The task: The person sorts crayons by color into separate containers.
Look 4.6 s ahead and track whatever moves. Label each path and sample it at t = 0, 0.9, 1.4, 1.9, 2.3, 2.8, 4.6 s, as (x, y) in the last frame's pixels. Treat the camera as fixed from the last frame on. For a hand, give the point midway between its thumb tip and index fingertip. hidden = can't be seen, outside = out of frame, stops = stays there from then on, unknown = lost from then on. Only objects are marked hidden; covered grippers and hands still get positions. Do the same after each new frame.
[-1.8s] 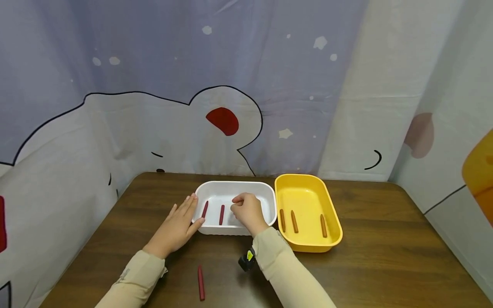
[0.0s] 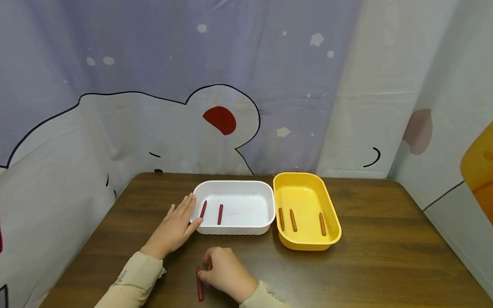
dark red crayon: (200, 283) (199, 272) (201, 267) (210, 249) (216, 235) (225, 220) hidden
right hand: (201, 269) (203, 277) (204, 270) (211, 253) (214, 239) (222, 217) unknown

